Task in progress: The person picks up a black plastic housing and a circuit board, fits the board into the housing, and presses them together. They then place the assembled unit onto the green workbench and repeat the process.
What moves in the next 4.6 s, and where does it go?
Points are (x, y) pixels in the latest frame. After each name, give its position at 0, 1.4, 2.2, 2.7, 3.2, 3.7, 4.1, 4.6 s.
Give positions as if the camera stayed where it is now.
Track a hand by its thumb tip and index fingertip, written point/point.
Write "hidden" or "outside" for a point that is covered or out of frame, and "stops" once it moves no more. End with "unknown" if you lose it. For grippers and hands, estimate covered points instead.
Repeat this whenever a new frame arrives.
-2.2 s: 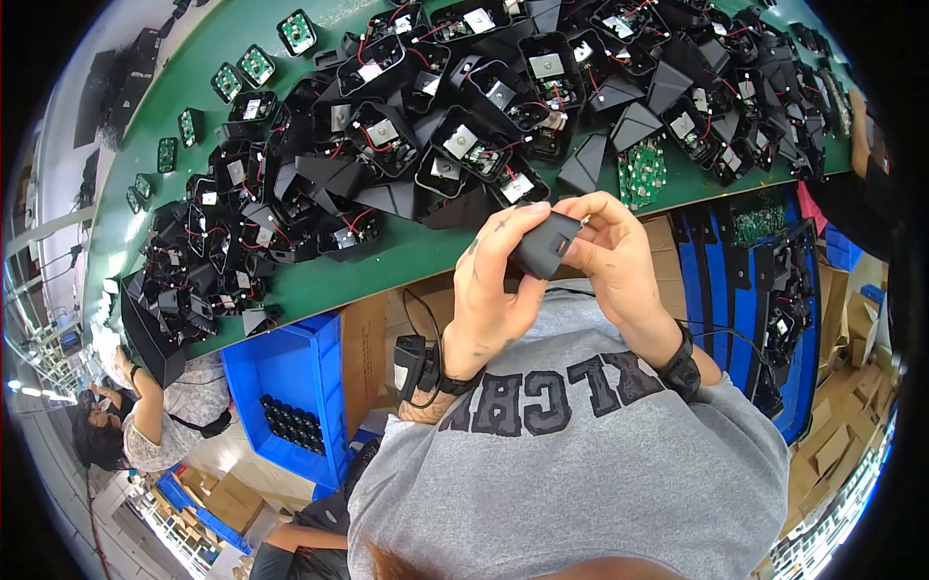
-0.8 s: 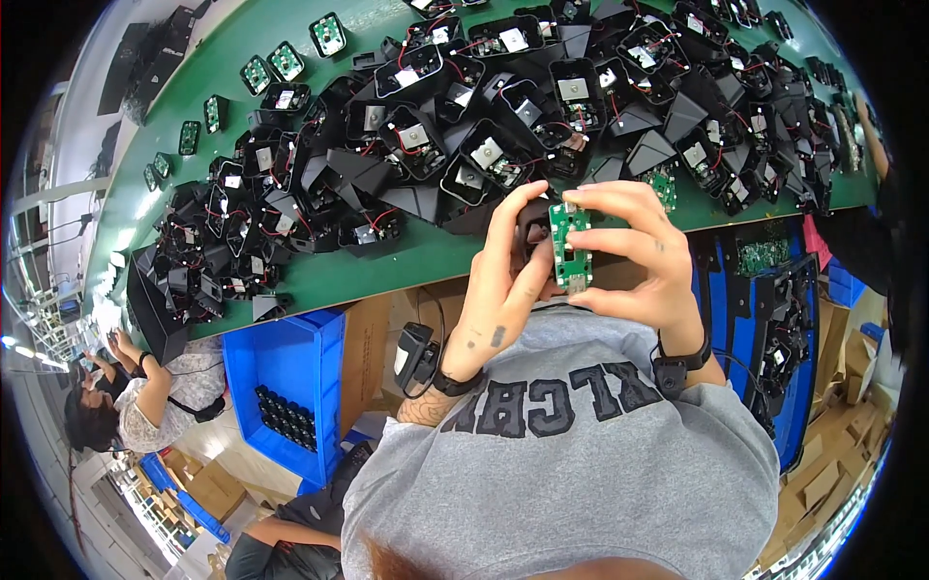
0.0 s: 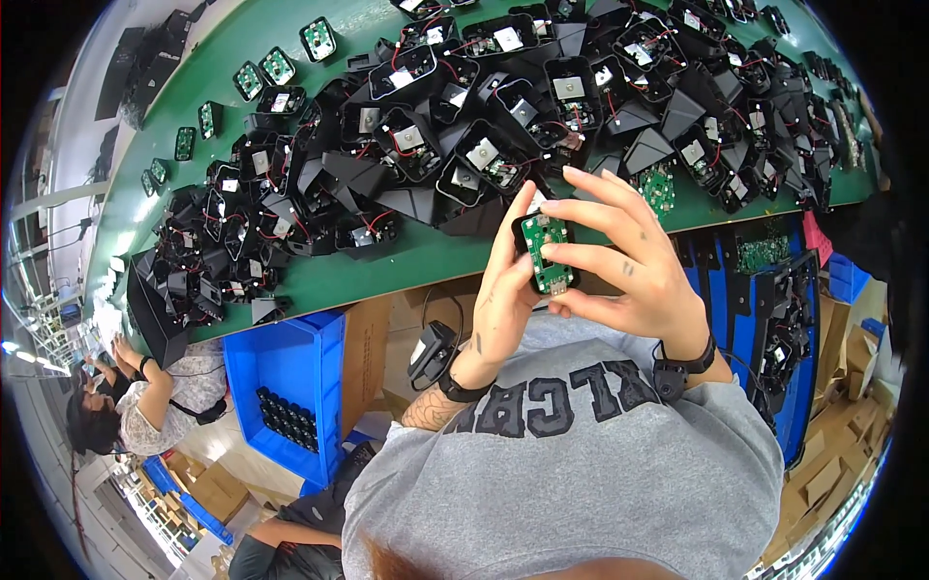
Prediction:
black plastic housing: (543, 252) (446, 198) (340, 33) stops
green circuit board: (549, 252) (450, 204) (337, 32) stops
black plastic housing: hidden (362, 7) (395, 1) outside (554, 278) (574, 252) (573, 244) (569, 256)
left hand: (528, 256)/(519, 185) (472, 224)/(398, 170) (382, 280)/(387, 255) (401, 276)/(415, 231) (522, 304)/(487, 216) (563, 284)/(541, 217) (571, 283)/(548, 215) (544, 268)/(536, 215)
right hand: (569, 295)/(559, 254) (461, 216)/(420, 168) (413, 19)/outside (396, 8)/outside (564, 319)/(539, 267) (621, 300)/(626, 284) (605, 285)/(605, 272) (642, 228)/(658, 197)

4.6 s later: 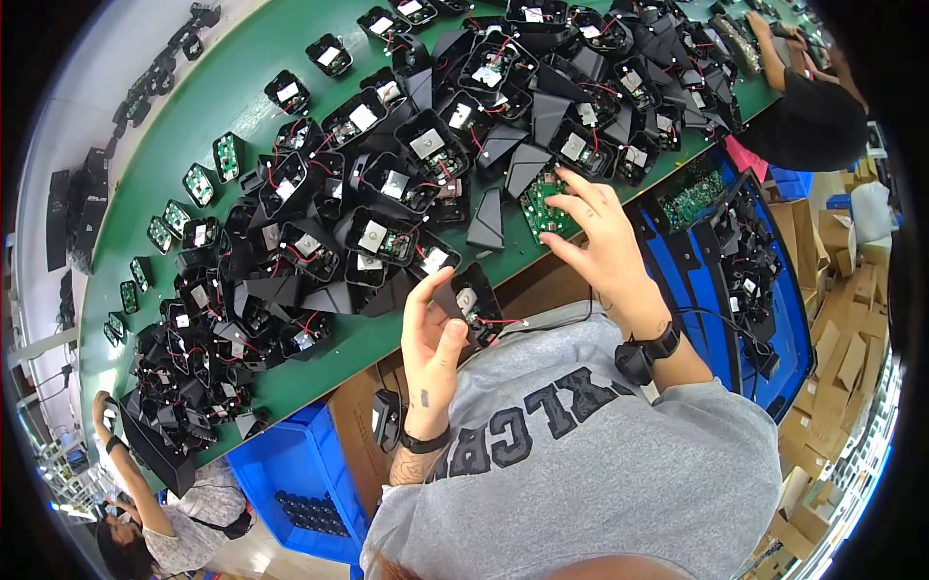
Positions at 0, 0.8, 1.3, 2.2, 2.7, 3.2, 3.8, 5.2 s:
black plastic housing: (470, 304) (466, 317) (476, 303) (458, 314) (437, 316) (439, 317) (466, 305) (440, 304)
green circuit board: (547, 206) (519, 274) (524, 274) (484, 316) (466, 306) (466, 302) (484, 286) (458, 284)
left hand: (461, 319)/(443, 269) (505, 344)/(448, 302) (503, 333)/(460, 288) (492, 319)/(446, 264) (468, 309)/(416, 265) (466, 306)/(419, 270) (479, 305)/(463, 280) (448, 297)/(416, 271)
right hand: (552, 238)/(556, 203) (549, 236)/(494, 267) (551, 235)/(499, 264) (497, 320)/(506, 286) (515, 308)/(505, 285) (516, 288)/(511, 274) (506, 286)/(506, 279) (479, 305)/(477, 295)

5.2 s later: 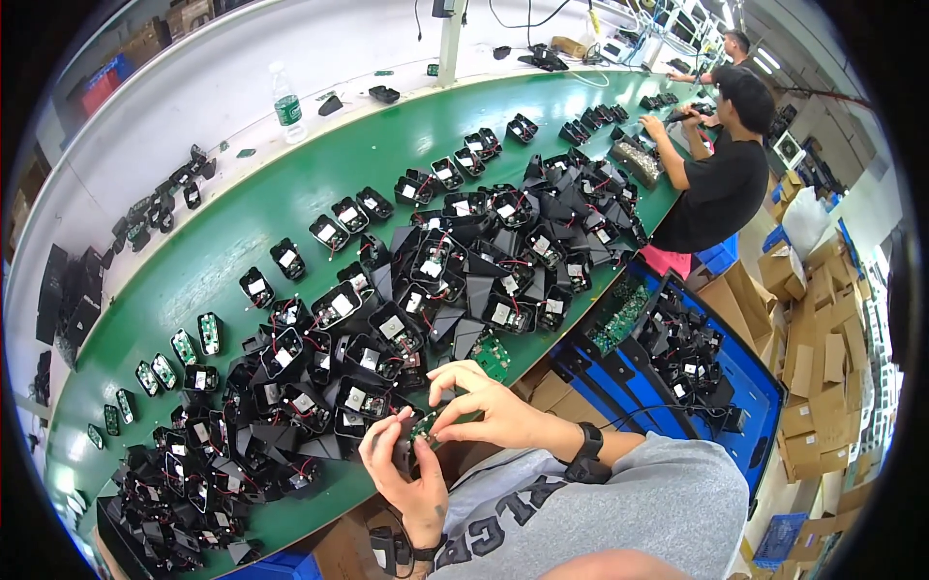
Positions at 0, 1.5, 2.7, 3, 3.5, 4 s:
black plastic housing: (414, 439) (413, 444) (410, 431) (432, 427) (412, 436) (434, 432)
left hand: (419, 440)/(393, 421) (427, 448)/(394, 408) (430, 429)/(392, 400) (439, 437)/(407, 400) (432, 432)/(383, 397) (439, 444)/(403, 406)
right hand: (444, 443)/(442, 437) (463, 464)/(437, 450) (452, 422)/(448, 416) (458, 424)/(455, 414) (451, 432)/(451, 421) (460, 431)/(457, 420)

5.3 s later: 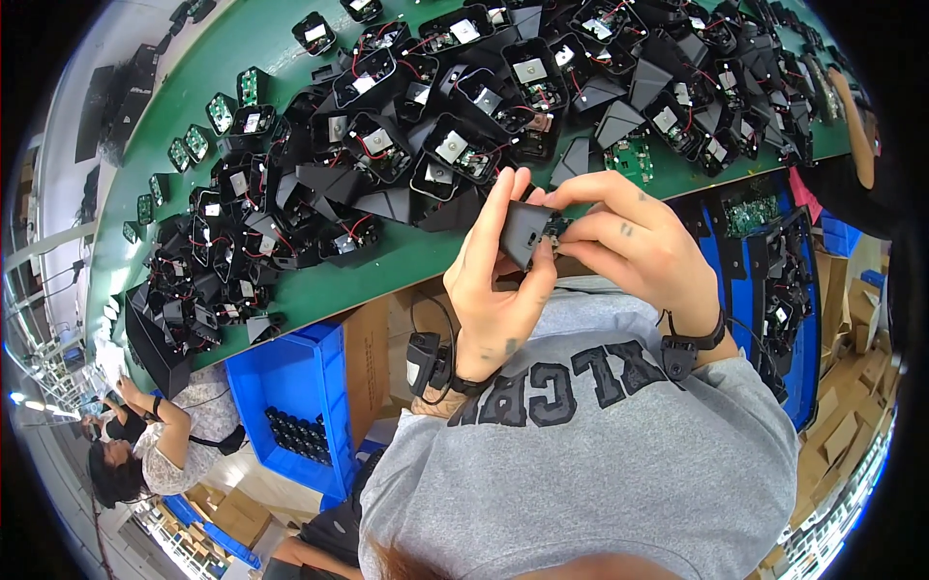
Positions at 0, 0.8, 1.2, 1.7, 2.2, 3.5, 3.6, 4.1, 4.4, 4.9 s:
black plastic housing: (525, 233) (545, 241) (551, 244) (502, 230) (489, 224) (522, 234) (536, 236) (513, 239) stops
green circuit board: (556, 229) hidden hidden (535, 234) (526, 224) hidden hidden hidden hidden hidden
left hand: (548, 246)/(510, 172) (547, 255)/(527, 183) (548, 250)/(525, 181) (531, 238)/(479, 166) (523, 230)/(465, 163) (535, 241)/(502, 181) (538, 240)/(512, 185) (526, 239)/(475, 189) (527, 243)/(480, 191) (530, 244)/(483, 188)
right hand: (572, 253)/(578, 233) (572, 256)/(579, 234) (577, 257)/(580, 233) (567, 254)/(573, 232) (557, 242)/(553, 215) (561, 237)/(563, 229) (556, 240)/(562, 228) (543, 236)/(543, 228) (545, 238)/(547, 231) (548, 240)/(552, 232)

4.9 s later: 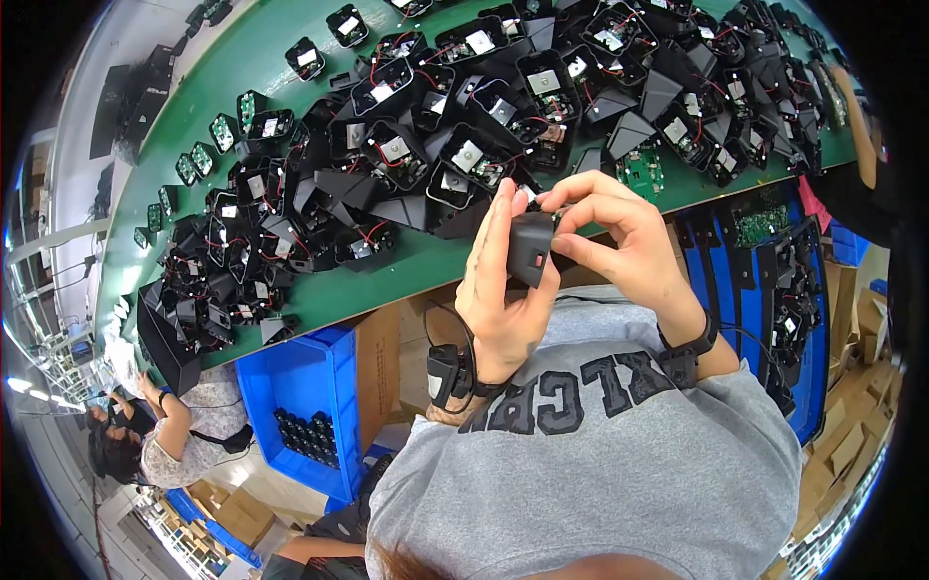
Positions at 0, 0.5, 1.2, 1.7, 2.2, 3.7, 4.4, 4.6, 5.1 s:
black plastic housing: (530, 248) (550, 252) (537, 251) (521, 251) (527, 251) (526, 242) (533, 240) (535, 235) (547, 235)
green circuit board: hidden hidden hidden (555, 245) (563, 242) (564, 270) (568, 245) (565, 243) (550, 235)
left hand: (543, 252)/(498, 196) (547, 250)/(512, 194) (555, 257)/(493, 190) (545, 256)/(473, 181) (546, 255)/(479, 185) (543, 248)/(507, 186) (558, 258)/(533, 188) (549, 251)/(535, 181) (540, 255)/(524, 172)
right hand: (560, 248)/(565, 240) (565, 248)/(568, 241) (560, 256)/(573, 239) (570, 263)/(570, 246) (577, 261)/(579, 251) (588, 314)/(562, 274) (572, 314)/(577, 239) (564, 305)/(574, 231) (551, 281)/(552, 235)

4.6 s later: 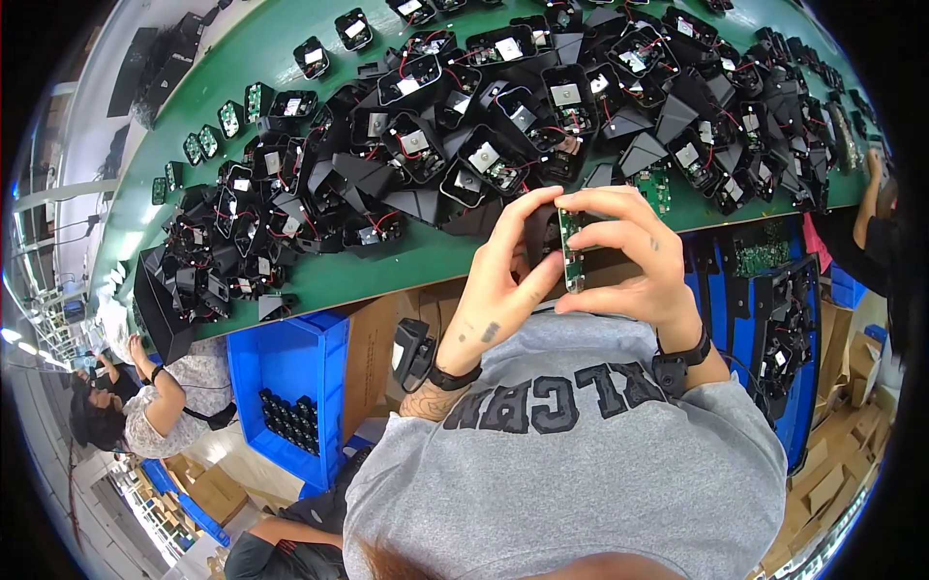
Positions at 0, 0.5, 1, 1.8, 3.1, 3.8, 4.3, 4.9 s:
black plastic housing: (541, 241) (554, 241) (549, 238) (499, 221) (258, 93) stops
green circuit board: (570, 249) (557, 241) (548, 241) (490, 228) (254, 92) stops
black plastic housing: (312, 58) (312, 58) (312, 58) (312, 58) (310, 60) (428, 284) (495, 256) (519, 264)
left hand: (553, 258)/(546, 189) (544, 261)/(537, 179) (559, 261)/(532, 187) (513, 233)/(490, 196) (367, 246)/(355, 234) (472, 320)/(431, 189) (540, 288)/(495, 210) (515, 280)/(507, 222)
right hand: (562, 311)/(579, 241) (552, 287)/(557, 243) (558, 261)/(552, 179) (512, 227)/(499, 187) (333, 61)/(298, 60) (505, 314)/(435, 320) (544, 263)/(559, 253) (649, 240)/(654, 204)

